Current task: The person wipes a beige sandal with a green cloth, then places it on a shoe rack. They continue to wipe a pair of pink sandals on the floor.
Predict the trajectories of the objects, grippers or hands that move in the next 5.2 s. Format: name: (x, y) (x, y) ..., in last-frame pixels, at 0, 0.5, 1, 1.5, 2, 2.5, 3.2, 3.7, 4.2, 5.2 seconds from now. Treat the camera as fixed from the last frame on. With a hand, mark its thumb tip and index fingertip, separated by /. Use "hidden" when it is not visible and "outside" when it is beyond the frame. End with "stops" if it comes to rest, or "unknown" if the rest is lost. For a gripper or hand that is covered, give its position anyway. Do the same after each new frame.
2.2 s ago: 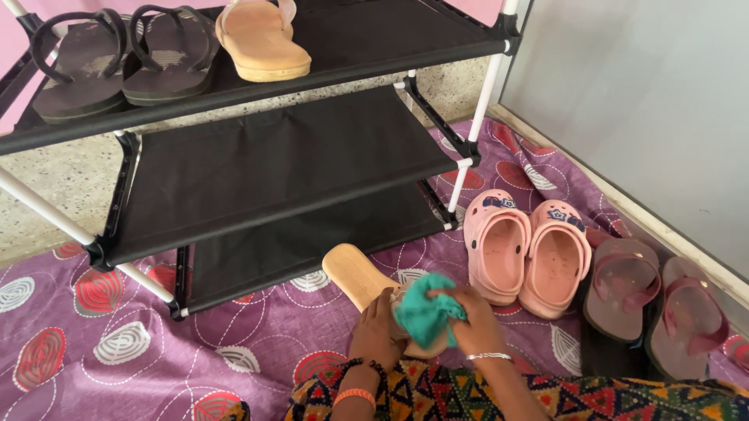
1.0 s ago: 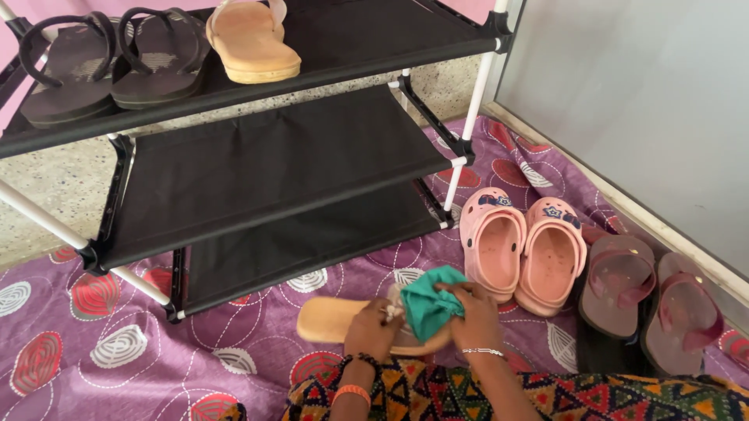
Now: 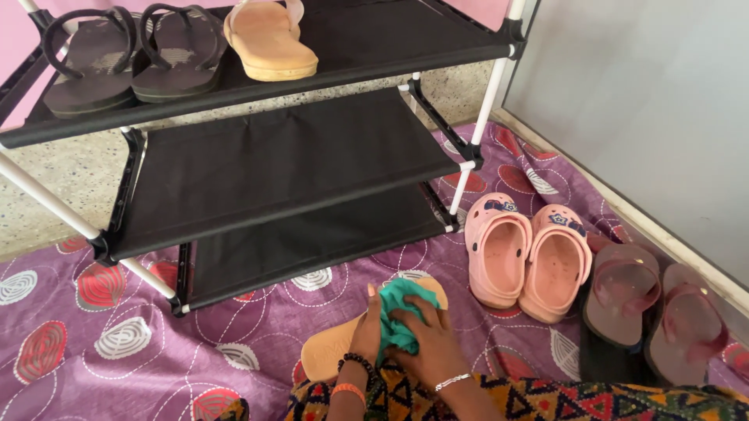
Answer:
green cloth: (404, 311) (429, 298) (429, 298) (426, 303) (419, 309) (410, 315) (439, 305) (426, 311) (412, 313) (407, 316)
right hand: (397, 356)/(391, 314) (435, 319)/(427, 299) (432, 318)/(427, 299) (439, 324)/(422, 292) (431, 329)/(414, 301) (425, 337)/(405, 308) (447, 321)/(436, 296) (434, 327)/(422, 304) (426, 332)/(411, 307) (416, 335)/(405, 313)

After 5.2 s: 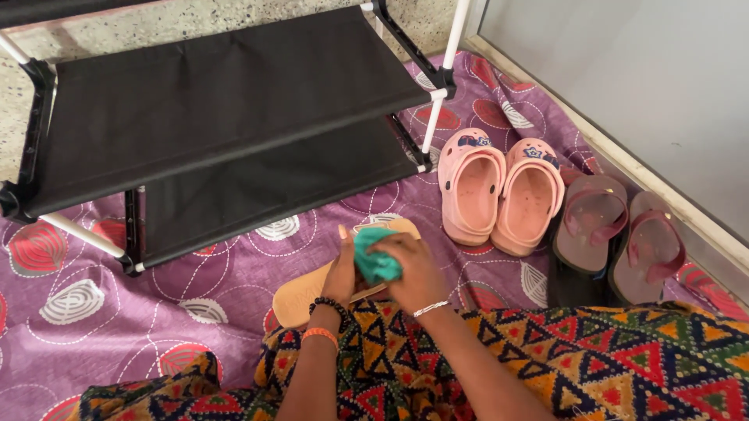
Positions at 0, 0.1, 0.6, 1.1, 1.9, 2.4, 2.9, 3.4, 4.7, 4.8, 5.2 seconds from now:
beige slide sandal with clear lettered strap: (345, 274) (344, 272) (345, 273) (345, 273) (345, 274) (352, 266) (356, 261) (352, 266) (333, 267) (330, 267) (328, 255)
green cloth: (376, 255) (375, 257) (377, 254) (378, 254) (405, 243) (422, 231) (418, 232) (420, 237) (412, 258) (404, 271) (402, 266)
left hand: (342, 231)/(367, 243) (341, 233)/(370, 244) (343, 232)/(368, 241) (344, 235)/(372, 247) (346, 234)/(365, 243) (376, 259)/(366, 240) (377, 260)/(374, 240) (374, 259)/(367, 242) (359, 250)/(347, 236) (352, 249)/(341, 236) (339, 230)/(342, 226)
right hand: (385, 273)/(374, 252) (383, 276)/(371, 256) (392, 274)/(376, 250) (395, 275)/(377, 250) (415, 259)/(400, 233) (418, 241)/(418, 219) (427, 252)/(408, 219) (431, 260)/(409, 228) (429, 272)/(403, 250) (417, 280)/(393, 264) (407, 268)/(395, 247)

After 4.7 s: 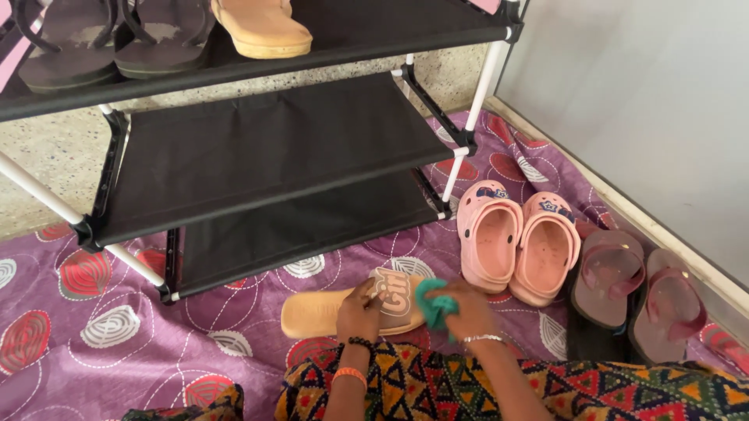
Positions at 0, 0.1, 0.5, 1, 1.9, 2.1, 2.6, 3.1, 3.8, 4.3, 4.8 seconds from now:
beige slide sandal with clear lettered strap: (357, 309) (354, 308) (354, 296) (367, 277) (391, 197) (398, 176) (387, 73) (360, 54) (356, 24) (340, 14) (346, 19)
green cloth: (435, 304) (427, 317) (426, 312) (417, 283) (450, 168) (465, 129) (520, 108) (433, 37) (402, 26) (356, 31) (401, 48)
left hand: (384, 293)/(372, 279) (376, 292)/(365, 278) (365, 273)/(367, 269) (402, 253)/(388, 235) (344, 175)/(307, 99) (330, 87)/(303, 29) outside (309, 22)/(308, 16) (309, 30)/(307, 18) (305, 25)/(304, 18) (326, 75)/outside
right hand: (452, 319)/(426, 296) (440, 327)/(417, 310) (431, 314)/(420, 293) (395, 298)/(425, 249) (427, 174)/(446, 151) (439, 132)/(454, 106) (496, 111)/(509, 56) (409, 55)/(438, 6) (398, 60)/(401, 3) (361, 56)/(361, 7) (420, 79)/(403, 26)

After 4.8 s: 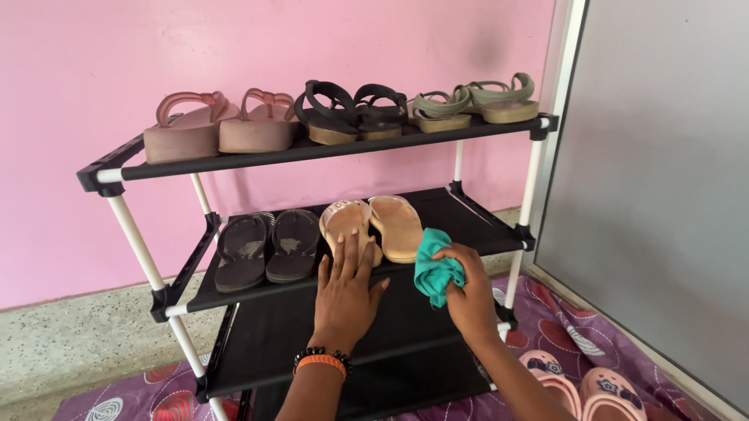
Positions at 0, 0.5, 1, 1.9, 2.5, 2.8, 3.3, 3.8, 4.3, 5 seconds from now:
green cloth: (435, 268) (536, 357) outside outside outside outside outside outside outside outside
left hand: (386, 280)/(372, 235) (490, 367)/(456, 306) outside/(623, 391) outside outside outside outside outside outside outside
right hand: (449, 285)/(436, 258) (554, 375)/(535, 346) outside outside outside outside outside outside outside outside

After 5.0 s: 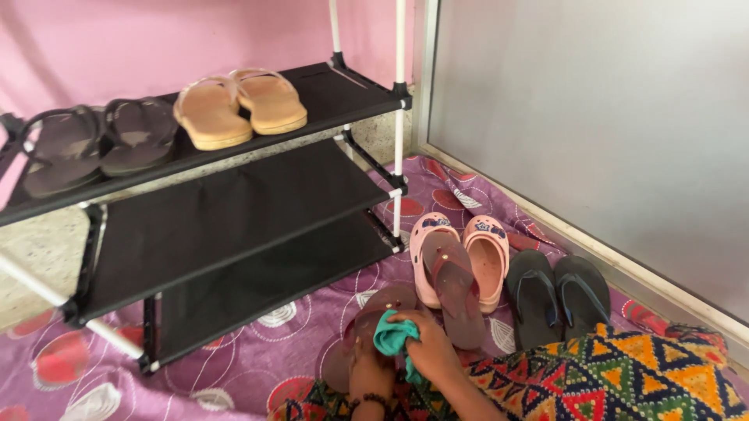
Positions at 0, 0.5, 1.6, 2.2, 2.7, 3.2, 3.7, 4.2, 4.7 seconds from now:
green cloth: (396, 336) (395, 321) (363, 308) (381, 317) (386, 318) (395, 319) (363, 320) (371, 303) (377, 304)
maroon flip-flop: (366, 337) (361, 352) (371, 327) (370, 330) (375, 333) (365, 333) (365, 338) stops
left hand: (388, 357)/(372, 332) (396, 332)/(376, 320) (365, 350)/(351, 328) (374, 362)/(349, 329) (382, 358)/(349, 319) (368, 362)/(361, 320) (363, 346)/(358, 338) (384, 357)/(352, 326) (385, 361)/(347, 323)
right hand: (411, 341)/(391, 318) (410, 329)/(398, 306) (374, 313)/(365, 290) (388, 329)/(382, 303) (387, 327)/(392, 302) (394, 316)/(395, 307) (363, 333)/(361, 309) (376, 319)/(367, 295) (376, 312)/(373, 301)

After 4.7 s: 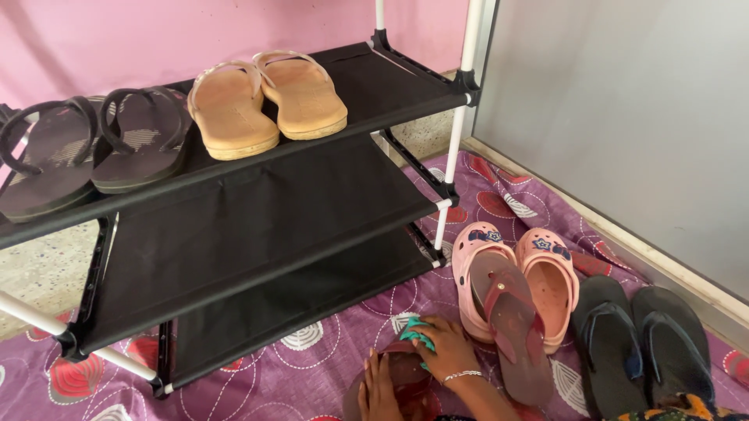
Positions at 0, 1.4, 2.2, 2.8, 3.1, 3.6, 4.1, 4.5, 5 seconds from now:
green cloth: (417, 334) (436, 370) (382, 360) (401, 402) (385, 369) (399, 380) (403, 402) (426, 355) (405, 366)
maroon flip-flop: (396, 372) (387, 390) (372, 383) (372, 384) (380, 387) (382, 390) (379, 387) (390, 394) (387, 361)
left hand: (422, 399)/(380, 350) (370, 361)/(386, 388) (343, 365)/(387, 367) (337, 366)/(385, 364) (340, 364)/(377, 360) (343, 364)/(385, 361) (362, 357)/(395, 362) (389, 356)/(410, 370) (343, 360)/(381, 345)
right hand: (416, 345)/(412, 330) (441, 356)/(435, 345) (388, 356)/(372, 347) (411, 389)/(394, 391) (389, 364)/(374, 364) (403, 372)/(390, 369) outside/(405, 396) (441, 373)/(427, 357) (414, 376)/(403, 355)

